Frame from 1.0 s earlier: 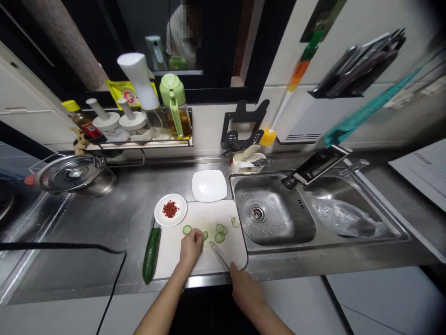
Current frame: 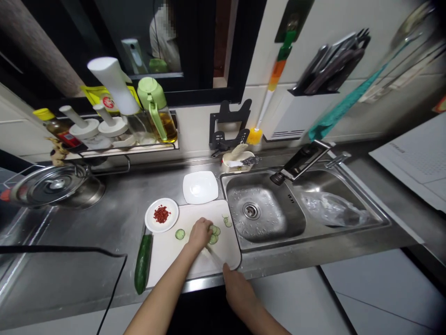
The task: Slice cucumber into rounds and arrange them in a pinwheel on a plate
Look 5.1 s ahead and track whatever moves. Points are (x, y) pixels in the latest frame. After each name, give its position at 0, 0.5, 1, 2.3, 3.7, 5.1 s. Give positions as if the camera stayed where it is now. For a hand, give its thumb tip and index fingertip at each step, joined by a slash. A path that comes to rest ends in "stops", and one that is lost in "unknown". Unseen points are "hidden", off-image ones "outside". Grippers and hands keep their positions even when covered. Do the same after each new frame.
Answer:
kitchen knife with black handle: (216, 258) (216, 257) (214, 255) (208, 252) (214, 259) (213, 256)
round cucumber slice: (213, 229) (209, 229) (196, 238) (196, 237) (179, 233) (179, 233)
round cucumber slice: (217, 231) (217, 231) (217, 231) (217, 231) (217, 231) (197, 240)
left hand: (210, 229)/(213, 225) (203, 230)/(206, 230) (192, 243)/(194, 235) (192, 242)/(193, 235) (211, 231)/(212, 225) (191, 240)/(194, 240)
right hand: (235, 282)/(225, 267) (236, 283)/(225, 265) (233, 276)/(224, 260) (223, 274)/(215, 258) (233, 285)/(223, 266) (230, 276)/(221, 261)

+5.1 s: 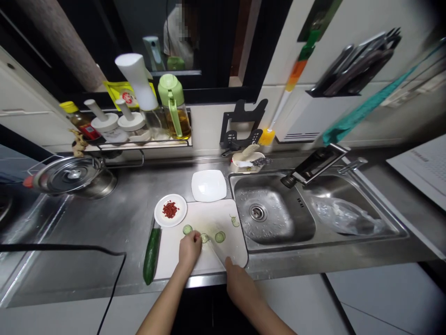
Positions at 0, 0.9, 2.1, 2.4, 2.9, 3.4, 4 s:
round cucumber slice: (205, 238) (204, 238) (188, 230) stops
round cucumber slice: (219, 237) (219, 237) (219, 237) (219, 237) (219, 237) (206, 238) (205, 238)
left hand: (199, 238)/(201, 238) (198, 238)/(201, 239) (185, 230)/(187, 228) (214, 239)/(216, 233) (215, 238)/(216, 236) (201, 237)/(205, 234) (201, 244)/(204, 235)
right hand: (237, 276)/(228, 260) (230, 273)/(222, 256) (240, 286)/(229, 265) (239, 285)/(228, 267) (239, 285)/(228, 269) (244, 285)/(233, 264) (233, 276)/(223, 256)

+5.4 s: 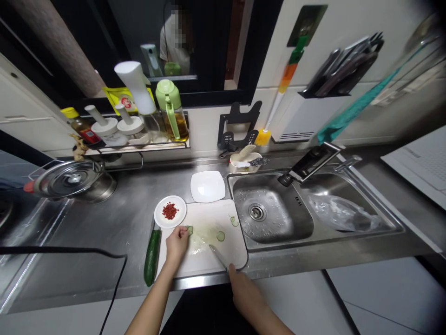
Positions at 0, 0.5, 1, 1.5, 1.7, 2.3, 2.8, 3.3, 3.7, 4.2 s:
kitchen knife with black handle: (221, 259) (221, 259) (222, 261) (221, 260) (222, 260) (222, 258) (222, 258) (219, 255) (217, 252) (214, 250)
round cucumber slice: (221, 235) (221, 235) (221, 235) (222, 237) (222, 238) (220, 237) (204, 238) stops
left hand: (187, 231)/(187, 231) (207, 234)/(209, 229) (217, 237)/(219, 235) (218, 236)/(220, 235) (219, 236)/(220, 236) (218, 235)/(221, 235) (201, 237)/(202, 238) (200, 237)/(201, 239) stops

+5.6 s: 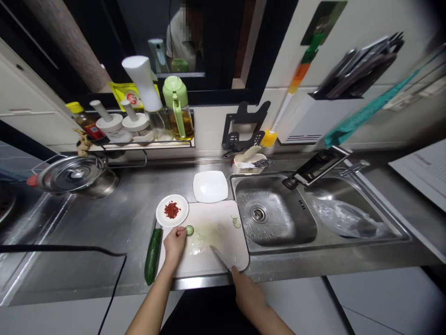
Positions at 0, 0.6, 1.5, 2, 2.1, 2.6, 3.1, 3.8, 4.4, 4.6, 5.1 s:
kitchen knife with black handle: (222, 260) (228, 248) (236, 229) (237, 233) stops
white square plate: (210, 187) (210, 187) (210, 187) (212, 186) (212, 186) (214, 188) (217, 221) (216, 225) stops
round cucumber slice: (190, 230) (190, 230) (190, 230) (190, 230) (190, 230) (190, 230) (190, 230) (190, 230) (189, 230) (190, 229) (204, 225)
left hand: (185, 230)/(185, 230) (185, 232)/(185, 232) (184, 227)/(185, 226) (198, 196)/(195, 194) (198, 197)/(196, 195) (200, 198)/(196, 197) (200, 235)/(198, 234) (199, 240)/(197, 240) (186, 233)/(188, 227) (186, 232)/(188, 228) (202, 225)/(200, 227)

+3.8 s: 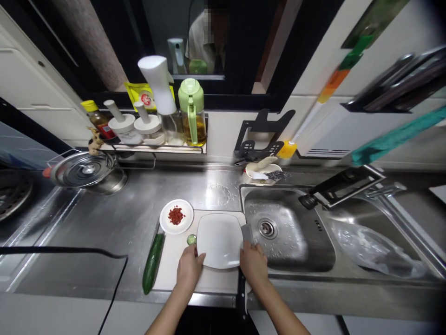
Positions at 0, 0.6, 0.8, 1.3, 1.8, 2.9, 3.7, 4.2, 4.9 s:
round cucumber slice: (192, 239) (191, 240) (191, 240) (207, 239) (216, 238) (219, 222) stops
left hand: (201, 254)/(198, 252) (187, 244)/(189, 237) (188, 243)/(190, 238) (205, 239)/(202, 240) (216, 230)/(213, 237) (214, 218)/(216, 220) (212, 227)/(218, 219) (214, 229)/(218, 220) (190, 234)/(192, 229)
right hand: (244, 250)/(243, 249) (244, 253)/(243, 248) (244, 253)/(243, 249) (226, 242)/(222, 235) (223, 237)/(219, 238) (225, 224)/(223, 226) (225, 234)/(221, 226) (224, 237)/(220, 227) (228, 244)/(224, 236)

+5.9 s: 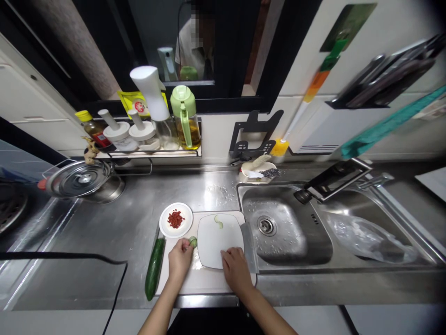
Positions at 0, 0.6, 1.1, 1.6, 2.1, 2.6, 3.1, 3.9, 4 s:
round cucumber slice: (193, 242) (193, 242) (212, 249) (218, 251) (219, 234) (217, 223) stops
left hand: (191, 244)/(190, 246) (188, 242)/(188, 245) (211, 247)/(206, 247) (215, 241)/(219, 247) (218, 237)/(217, 232) (216, 226)/(214, 224) stops
right hand: (226, 257)/(220, 254) (223, 257)/(219, 257) (216, 244)/(213, 241) (221, 249)/(217, 249) (225, 234)/(223, 235) (225, 220)/(221, 221) (223, 216)/(221, 219) stops

